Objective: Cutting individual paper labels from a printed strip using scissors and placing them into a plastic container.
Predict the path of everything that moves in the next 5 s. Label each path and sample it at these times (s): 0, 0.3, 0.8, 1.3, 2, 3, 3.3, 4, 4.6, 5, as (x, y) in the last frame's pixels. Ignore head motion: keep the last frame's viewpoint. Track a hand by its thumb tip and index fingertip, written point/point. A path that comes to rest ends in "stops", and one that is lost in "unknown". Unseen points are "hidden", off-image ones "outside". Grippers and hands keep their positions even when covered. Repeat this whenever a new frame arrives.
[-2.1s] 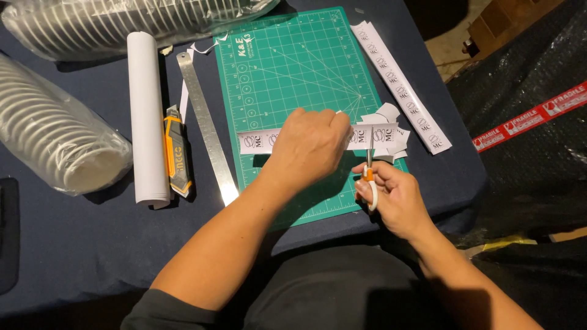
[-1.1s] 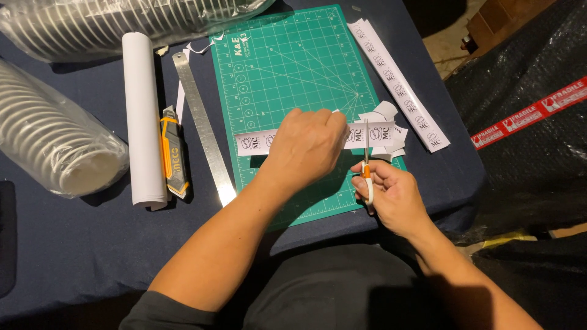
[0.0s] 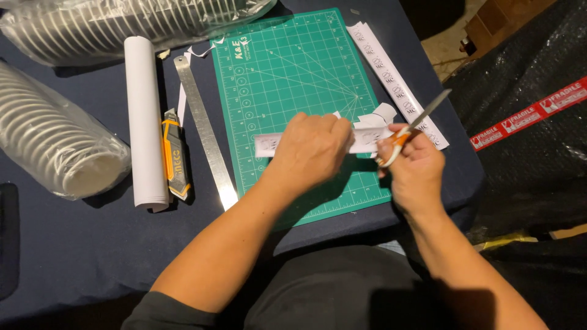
orange and white scissors: (404, 137) (401, 153) (371, 169) (371, 169) (368, 170) (409, 141) (406, 155) (370, 171) stops
printed label strip: (323, 142) (327, 135) (331, 139) (332, 139) (332, 139) (350, 142) (342, 130) (347, 138) stops
left hand: (344, 133)/(341, 136) (334, 124)/(331, 128) (338, 127)/(335, 134) (339, 127)/(335, 133) (339, 126)/(336, 132) (344, 132)/(340, 136) (335, 123)/(327, 128) (342, 129)/(336, 133) stops
right hand: (380, 142)/(388, 129) (388, 159)/(381, 157) (359, 180)/(355, 171) (359, 180)/(355, 171) (355, 181)/(354, 173) (384, 145)/(395, 131) (394, 163)/(385, 153) (360, 181)/(355, 173) stops

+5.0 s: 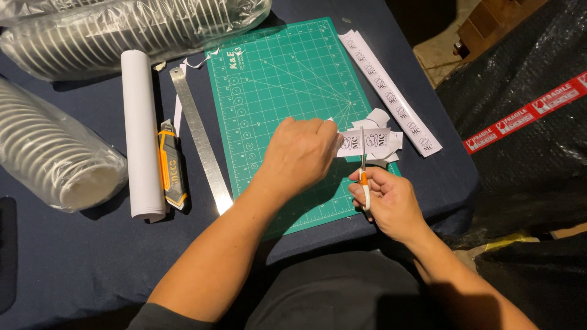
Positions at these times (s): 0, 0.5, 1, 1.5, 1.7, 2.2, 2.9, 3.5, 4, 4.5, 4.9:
orange and white scissors: (363, 175) (385, 162) (394, 160) (362, 176) (362, 177) (362, 177) (360, 178) (391, 154) (377, 180) (362, 178) (362, 178)
printed label strip: (340, 144) (335, 147) (343, 141) (349, 147) (349, 148) (349, 148) (348, 146) (356, 158) (359, 137) (362, 144) (362, 144)
left hand: (334, 134)/(328, 140) (337, 137)/(331, 140) (331, 134)/(326, 140) (337, 137)/(332, 144) (337, 139)/(333, 144) (337, 137)/(333, 143) (335, 136)/(331, 143) (349, 151)/(343, 153) (340, 134)/(342, 138) (347, 140)/(350, 140) (349, 139)/(351, 140)
right hand: (351, 187)/(350, 180) (368, 169)/(368, 160) (381, 166)/(374, 162) (350, 188)/(347, 180) (351, 188)/(346, 180) (350, 188)/(346, 181) (347, 188)/(347, 183) (367, 162)/(375, 147) (365, 190)/(358, 178) (351, 190)/(347, 179) (350, 190)/(345, 180)

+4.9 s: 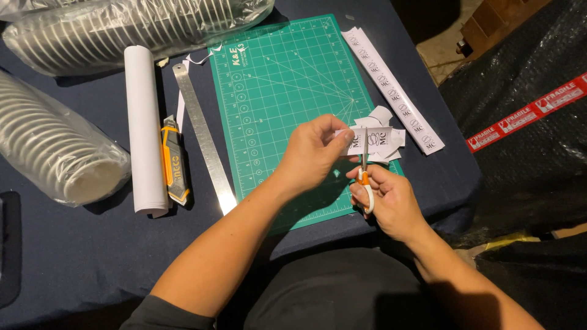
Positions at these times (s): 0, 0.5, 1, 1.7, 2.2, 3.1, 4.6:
orange and white scissors: (365, 175) (364, 177) (363, 177) (363, 177) (362, 177) (446, 133) (477, 132)
printed label strip: (365, 140) (364, 140) (364, 142) (363, 143) (350, 142) hidden hidden
printed label strip: (393, 91) (393, 91) (393, 91) (393, 91) (393, 91) (396, 89) (348, 114)
pile of cut paper labels: (382, 132) (382, 132) (382, 132) (382, 132) (382, 132) (376, 130) (276, 89)
left hand: (352, 136)/(354, 136) (353, 137)/(355, 138) (354, 138)/(355, 140) (352, 143)/(353, 144) (344, 139)/(348, 140) (398, 177)/(405, 147) (361, 106)/(359, 110)
right hand: (352, 187)/(348, 177) (351, 188)/(348, 177) (350, 189)/(349, 178) (349, 188)/(349, 179) (348, 186)/(349, 179) (431, 136)/(451, 123) (451, 130)/(469, 117)

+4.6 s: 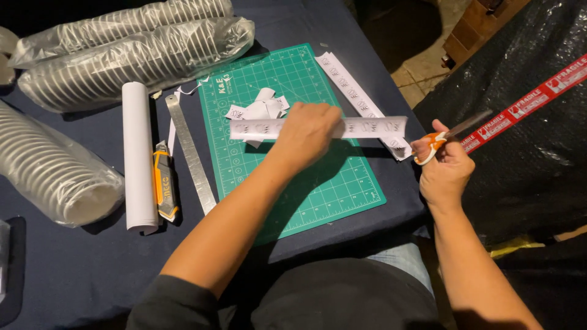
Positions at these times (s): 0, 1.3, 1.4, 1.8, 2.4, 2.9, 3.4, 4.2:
orange and white scissors: (442, 138) (360, 180) (361, 181) (359, 173) stops
printed label strip: (318, 128) (274, 138) (276, 140) (282, 144) stops
left hand: (333, 121)/(331, 125) (299, 124)/(292, 131) (302, 128)/(293, 136) (308, 135)/(300, 140) stops
right hand: (418, 138)/(434, 125) (354, 201)/(350, 180) (351, 197)/(349, 178) (346, 186)/(347, 169) stops

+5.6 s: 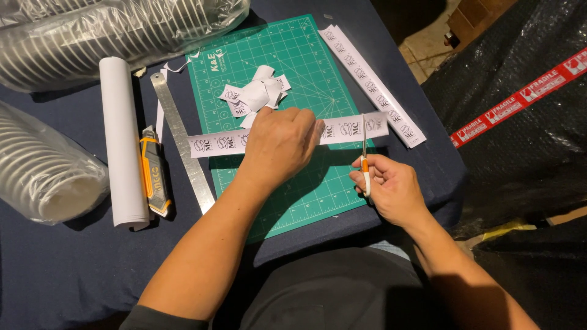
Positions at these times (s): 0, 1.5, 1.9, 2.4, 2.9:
orange and white scissors: (364, 162) (352, 172) stops
left hand: (316, 120)/(309, 129) (326, 128)/(320, 135) stops
right hand: (351, 173)/(352, 166) (338, 183)/(337, 175) stops

